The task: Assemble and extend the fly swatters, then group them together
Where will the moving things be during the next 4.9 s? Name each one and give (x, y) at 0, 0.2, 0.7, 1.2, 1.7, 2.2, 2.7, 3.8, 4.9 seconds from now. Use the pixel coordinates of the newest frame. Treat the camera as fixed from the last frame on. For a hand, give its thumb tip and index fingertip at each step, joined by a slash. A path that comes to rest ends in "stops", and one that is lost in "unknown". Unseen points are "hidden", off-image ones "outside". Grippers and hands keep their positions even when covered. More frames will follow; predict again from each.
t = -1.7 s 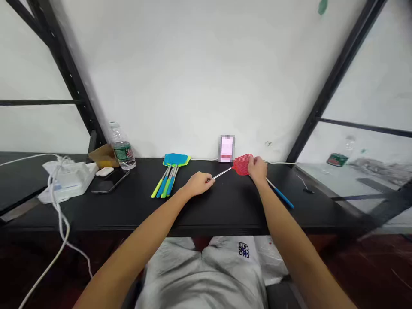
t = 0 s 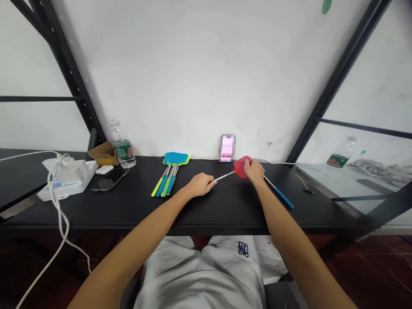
red fly swatter: (232, 173) (232, 171) (231, 172) (230, 174) (230, 175) (229, 175) (220, 162) (229, 166) (234, 165)
left hand: (217, 183)/(210, 188) (217, 182)/(210, 188) (217, 183)/(210, 189) (217, 183)/(210, 189) (217, 183)/(211, 189) (219, 183)/(212, 189) (214, 173)/(209, 181) (219, 176)/(213, 184) (212, 175)/(209, 180)
right hand: (247, 160)/(249, 164) (247, 158)/(248, 163) (246, 159)/(248, 163) (242, 161)/(246, 166) (242, 160)/(246, 166) (241, 159)/(244, 164) (243, 156)/(244, 162) (226, 160)/(234, 167) (244, 156)/(245, 164)

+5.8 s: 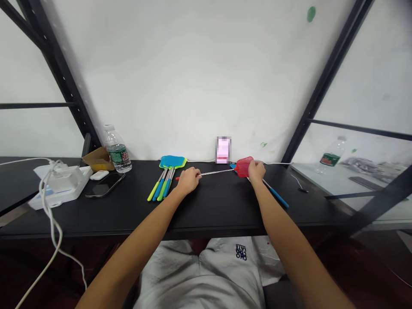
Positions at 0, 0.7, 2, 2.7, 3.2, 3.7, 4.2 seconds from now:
red fly swatter: (222, 172) (221, 172) (200, 147) (175, 159) (171, 169) (173, 166) (168, 175)
blue fly swatter head: (234, 167) (234, 167) (234, 167) (241, 168) (232, 169) (225, 171) (210, 152)
metal fly swatter rod: hidden hidden hidden hidden hidden (242, 185) (225, 169)
left hand: (201, 176)/(201, 177) (200, 177)/(201, 178) (195, 164)/(196, 168) (176, 165)/(174, 171) (171, 174)/(166, 172) (176, 167)/(173, 168) (217, 188)/(211, 192)
right hand: (253, 162)/(252, 163) (250, 161)/(249, 164) (244, 166)/(244, 168) (243, 175)/(246, 172) (237, 176)/(242, 176) (228, 177)/(236, 181) (221, 166)/(226, 172)

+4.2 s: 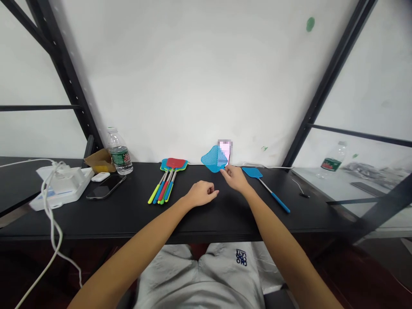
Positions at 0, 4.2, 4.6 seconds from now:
blue fly swatter head: (214, 159) (222, 171) (219, 172)
metal fly swatter rod: (227, 173) (202, 193) (198, 197)
left hand: (218, 192)/(212, 196) (214, 183)/(209, 189) (211, 182)/(207, 189)

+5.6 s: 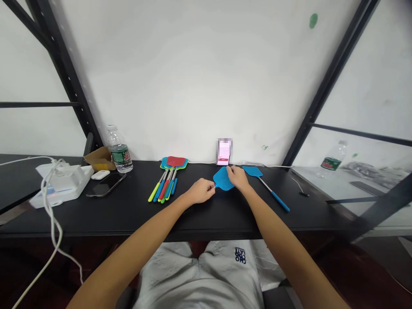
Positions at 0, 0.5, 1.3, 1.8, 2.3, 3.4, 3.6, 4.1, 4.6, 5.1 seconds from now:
left hand: (214, 190)/(208, 194) (218, 189)/(213, 193) (214, 186)/(211, 191) (216, 191)/(210, 195) (215, 188)/(211, 194) (216, 187)/(209, 194) (216, 186)/(209, 194) (216, 187)/(209, 194) (216, 185)/(208, 193) (214, 179)/(206, 189)
right hand: (228, 166)/(229, 175) (236, 161)/(234, 171) (232, 162)/(230, 173) (235, 176)/(232, 174) (233, 172)/(233, 171) (233, 174)/(233, 171) (232, 170)/(233, 168) (232, 166)/(230, 170) (231, 174)/(229, 169) (232, 175)/(231, 172)

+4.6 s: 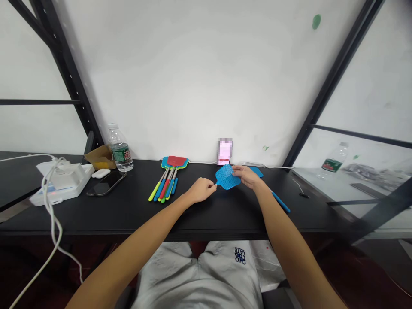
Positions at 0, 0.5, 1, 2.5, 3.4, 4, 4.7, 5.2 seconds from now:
metal fly swatter rod: hidden (198, 195) (199, 193) (210, 186) (215, 181) (218, 178) (228, 169) (227, 169)
blue fly swatter handle grip: (174, 186) (174, 186) (174, 186) (174, 186) (175, 183) (200, 183) (209, 184) (209, 182)
left hand: (217, 186)/(208, 194) (215, 180)/(206, 189) (209, 181)/(207, 186) (199, 170)/(199, 174) (193, 180)/(188, 175) (199, 185)/(202, 180) (214, 185)/(214, 185) (213, 183)/(214, 184)
right hand: (232, 175)/(230, 170) (233, 176)/(232, 173) (234, 178)/(235, 174) (206, 184)/(209, 188) (212, 177)/(215, 182) (214, 172)/(217, 180) (227, 165)/(228, 169) (225, 166)/(225, 170)

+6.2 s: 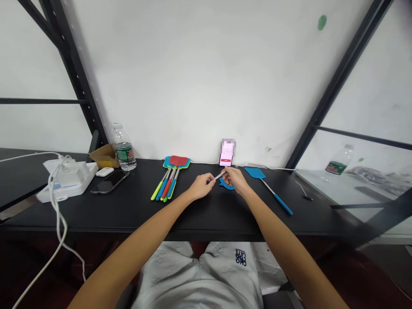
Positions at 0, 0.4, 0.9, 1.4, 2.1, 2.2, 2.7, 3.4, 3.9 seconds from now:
blue fly swatter head: (228, 183) (230, 181) (230, 181) (230, 180) (235, 174) (236, 172) (233, 177) (233, 175) (234, 160)
metal fly swatter rod: (221, 174) (214, 175) (210, 185) (212, 184) (217, 180) (217, 179) (217, 181) (216, 180) (216, 172)
blue fly swatter handle grip: (207, 183) hidden hidden hidden hidden hidden (186, 187) (186, 188) hidden
left hand: (216, 180)/(214, 184) (209, 181)/(207, 184) (207, 185)/(200, 187) (210, 186)/(202, 188) (213, 182)/(206, 188) (214, 181)/(207, 189) (214, 183)/(207, 187) (214, 183)/(207, 188) (213, 176)/(208, 185)
right hand: (225, 165)/(223, 173) (228, 170)/(237, 173) (226, 181)/(240, 177) (226, 181)/(238, 178) (238, 166)/(239, 172) (239, 164)/(240, 171) (235, 170)/(239, 176) (233, 169)/(239, 173) (237, 160)/(236, 169)

